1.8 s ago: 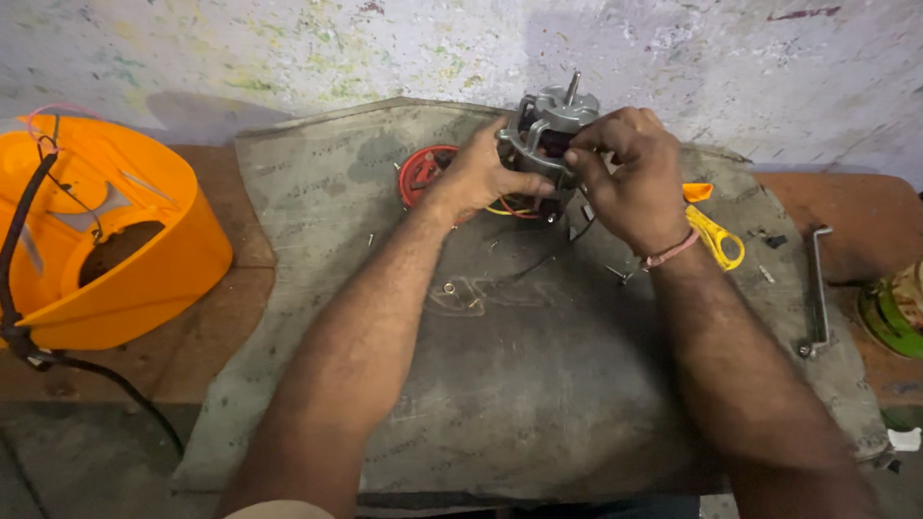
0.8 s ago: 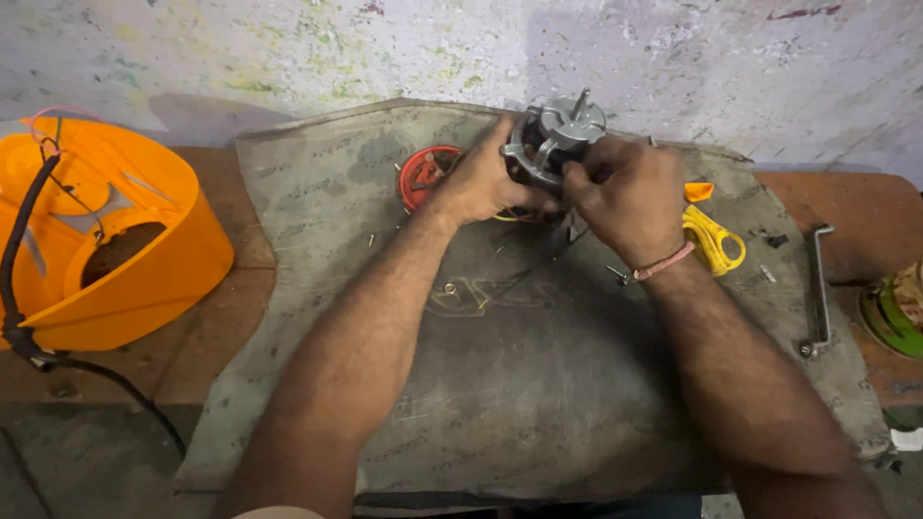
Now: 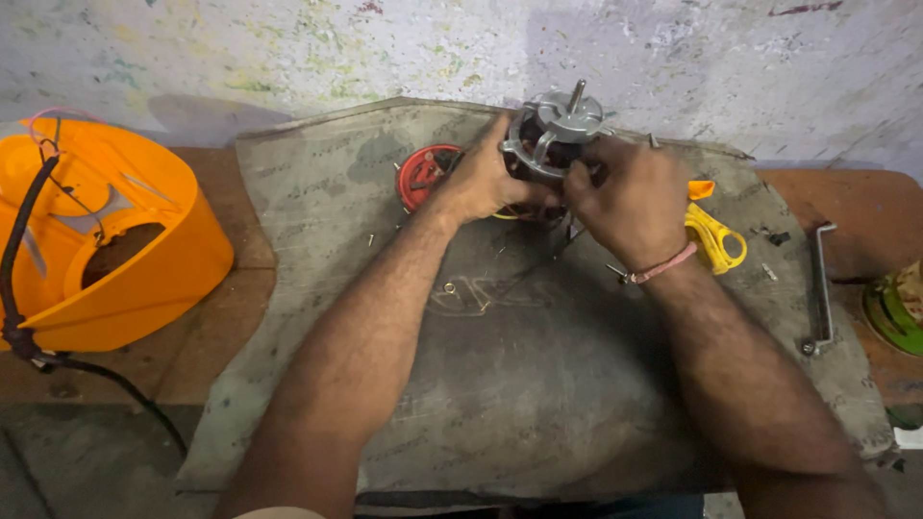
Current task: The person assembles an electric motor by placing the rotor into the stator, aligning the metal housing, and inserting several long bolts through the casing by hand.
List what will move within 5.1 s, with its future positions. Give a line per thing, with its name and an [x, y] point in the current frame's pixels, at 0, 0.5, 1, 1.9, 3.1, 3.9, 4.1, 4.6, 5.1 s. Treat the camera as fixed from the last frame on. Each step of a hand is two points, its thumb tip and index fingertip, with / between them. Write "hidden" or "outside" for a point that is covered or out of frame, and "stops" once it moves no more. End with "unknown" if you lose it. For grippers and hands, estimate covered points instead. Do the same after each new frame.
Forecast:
left hand: [554, 205]/[518, 111] [555, 205]/[519, 110] [556, 206]/[507, 109] [558, 209]/[507, 111] [559, 204]/[521, 113] [561, 203]/[536, 119] [559, 201]/[533, 121] [558, 202]/[538, 120] [557, 198]/[526, 114]

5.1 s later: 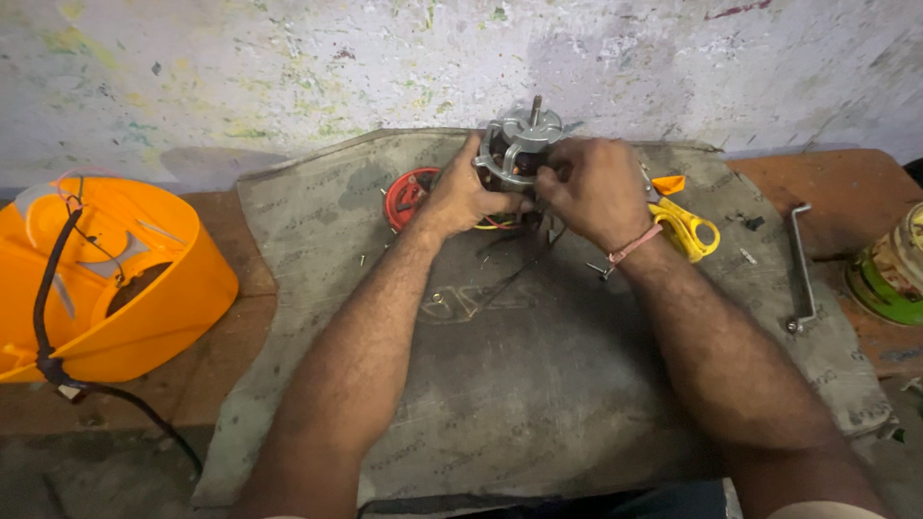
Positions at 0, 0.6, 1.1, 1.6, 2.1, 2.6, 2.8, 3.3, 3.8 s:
left hand: [528, 206]/[494, 131] [526, 210]/[495, 134] [525, 210]/[494, 133] [529, 212]/[481, 127] [529, 214]/[496, 131] [525, 211]/[491, 135] [526, 215]/[487, 137] [521, 216]/[511, 135] [506, 208]/[490, 116]
right hand: [543, 175]/[556, 169] [543, 179]/[553, 172] [540, 177]/[547, 165] [535, 168]/[565, 153] [547, 168]/[562, 119] [566, 163]/[565, 124] [537, 175]/[556, 122] [542, 187]/[541, 104] [548, 218]/[549, 119]

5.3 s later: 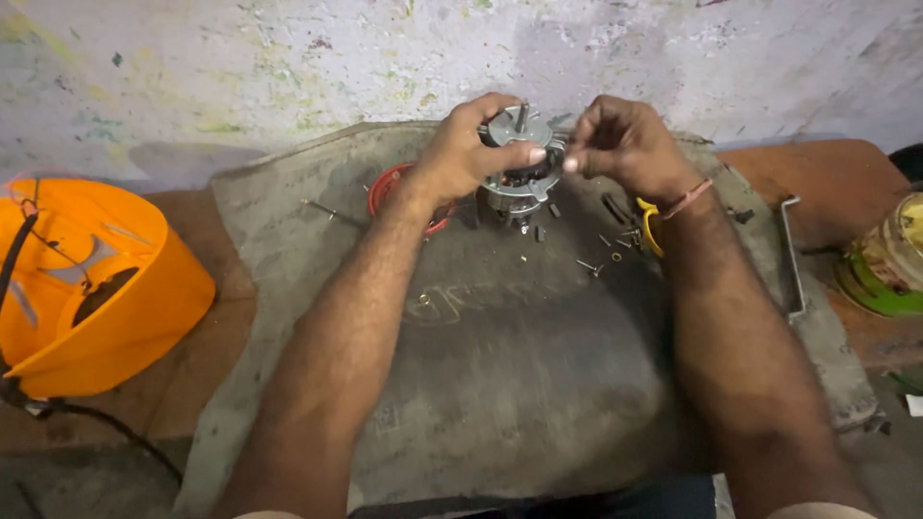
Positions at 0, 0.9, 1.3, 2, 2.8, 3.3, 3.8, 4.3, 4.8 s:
metal electric motor: [521, 161] [500, 155] [499, 151] [501, 155] [508, 158] stops
yellow-handled scissors: [649, 221] [649, 221] [649, 221] [649, 221] [654, 214] [654, 195] [632, 183] [611, 188] [629, 215]
left hand: [540, 156]/[531, 109] [512, 134]/[489, 110] [509, 127]/[478, 109] [514, 135]/[483, 106] [517, 122]/[484, 95] [515, 121]/[484, 96] [514, 122]/[486, 101] [519, 133]/[486, 100] [518, 138]/[487, 102]
right hand: [565, 165]/[568, 137] [510, 213]/[539, 181] [507, 208]/[543, 191] [548, 211]/[559, 181] [644, 200]/[650, 189] [665, 211]/[667, 200] [636, 206]/[640, 203] [604, 215]/[636, 212] [670, 195]/[670, 192]

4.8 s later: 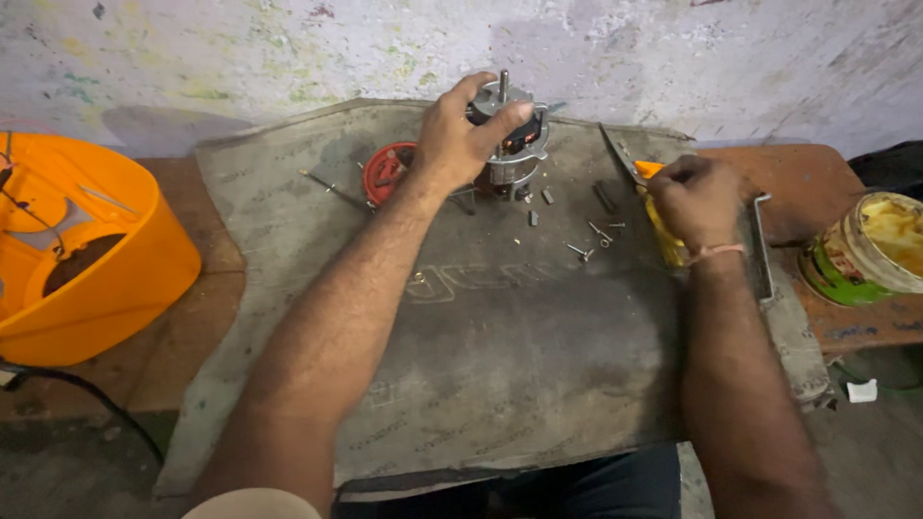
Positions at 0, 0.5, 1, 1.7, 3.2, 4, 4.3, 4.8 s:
long metal bolt: hidden [577, 212] [596, 166] [539, 102] [553, 111] [544, 118] [539, 122] hidden
yellow-handled scissors: [643, 189] [623, 183] stops
left hand: [525, 115]/[489, 78] [524, 110]/[488, 76] [525, 109]/[489, 75] [516, 104]/[482, 75] [532, 115]/[498, 77] [532, 116]/[500, 75] [528, 116]/[503, 77] [532, 108]/[509, 78]
right hand: [659, 182]/[659, 179] [598, 216]/[600, 206] [609, 181]/[600, 163] [557, 115]/[559, 111] [545, 131]/[567, 102] [542, 133]/[556, 122] stops

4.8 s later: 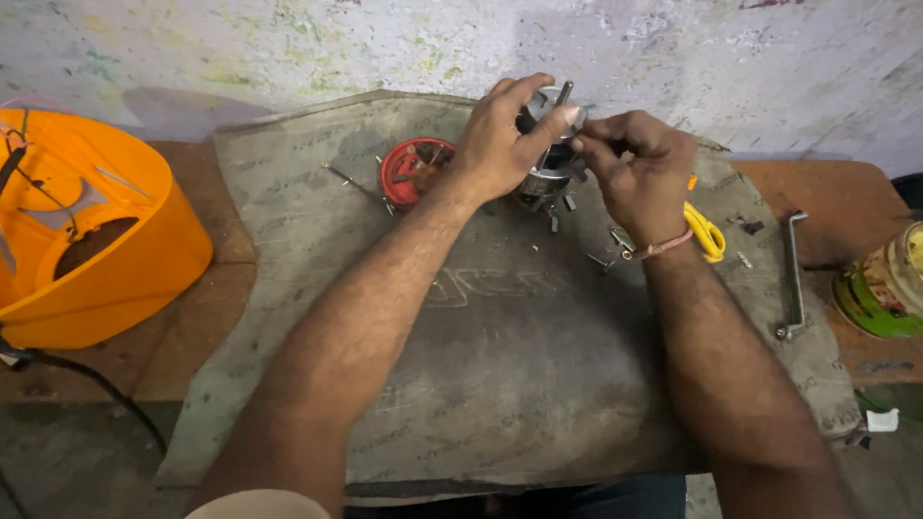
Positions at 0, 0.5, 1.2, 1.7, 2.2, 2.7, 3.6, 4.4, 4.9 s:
left hand: [570, 116]/[545, 81] [554, 107]/[534, 75] [561, 110]/[537, 75] [561, 112]/[537, 78] [560, 110]/[533, 76] stops
right hand: [577, 141]/[589, 131] [590, 150]/[585, 140] [565, 158]/[582, 162] [567, 160]/[583, 165] [566, 159]/[581, 168] [564, 156]/[583, 164] [566, 157]/[576, 165] [561, 155]/[581, 167] [574, 156]/[577, 161]

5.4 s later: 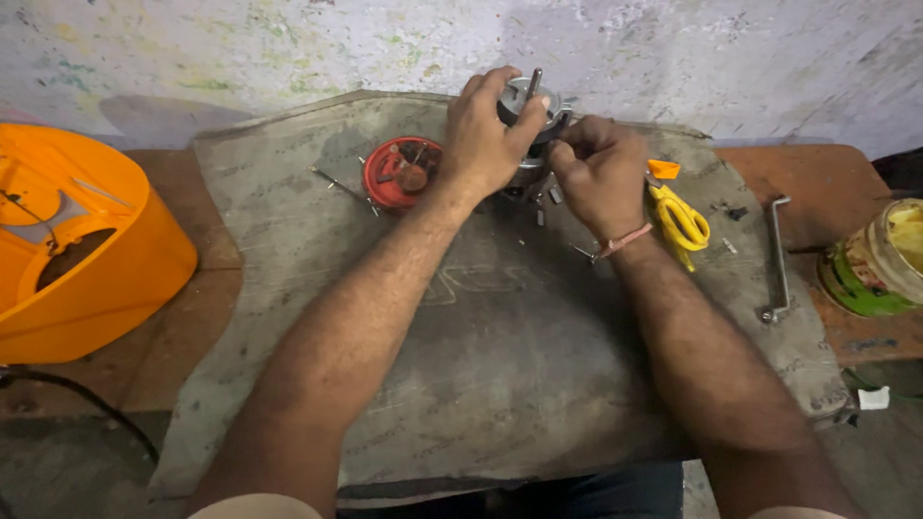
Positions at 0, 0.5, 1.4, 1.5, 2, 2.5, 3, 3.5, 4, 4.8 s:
metal electric motor: [531, 138] [526, 137] [505, 128] [503, 128] [498, 126] [502, 127] [514, 131] [544, 140] [543, 140] [551, 139]
left hand: [542, 103]/[510, 67] [536, 99]/[505, 70] [499, 85]/[474, 77] [488, 75]/[462, 75] [508, 97]/[457, 77] [518, 104]/[460, 69] [525, 102]/[478, 69] [557, 131]/[518, 82] stops
right hand: [559, 147]/[561, 150] [553, 146]/[560, 147] [551, 164]/[556, 152] [528, 199]/[540, 158] [509, 183]/[531, 168] [515, 183]/[534, 157] [548, 173]/[559, 150] [577, 148]/[581, 146] [570, 153]/[573, 151] [555, 157]/[588, 106]

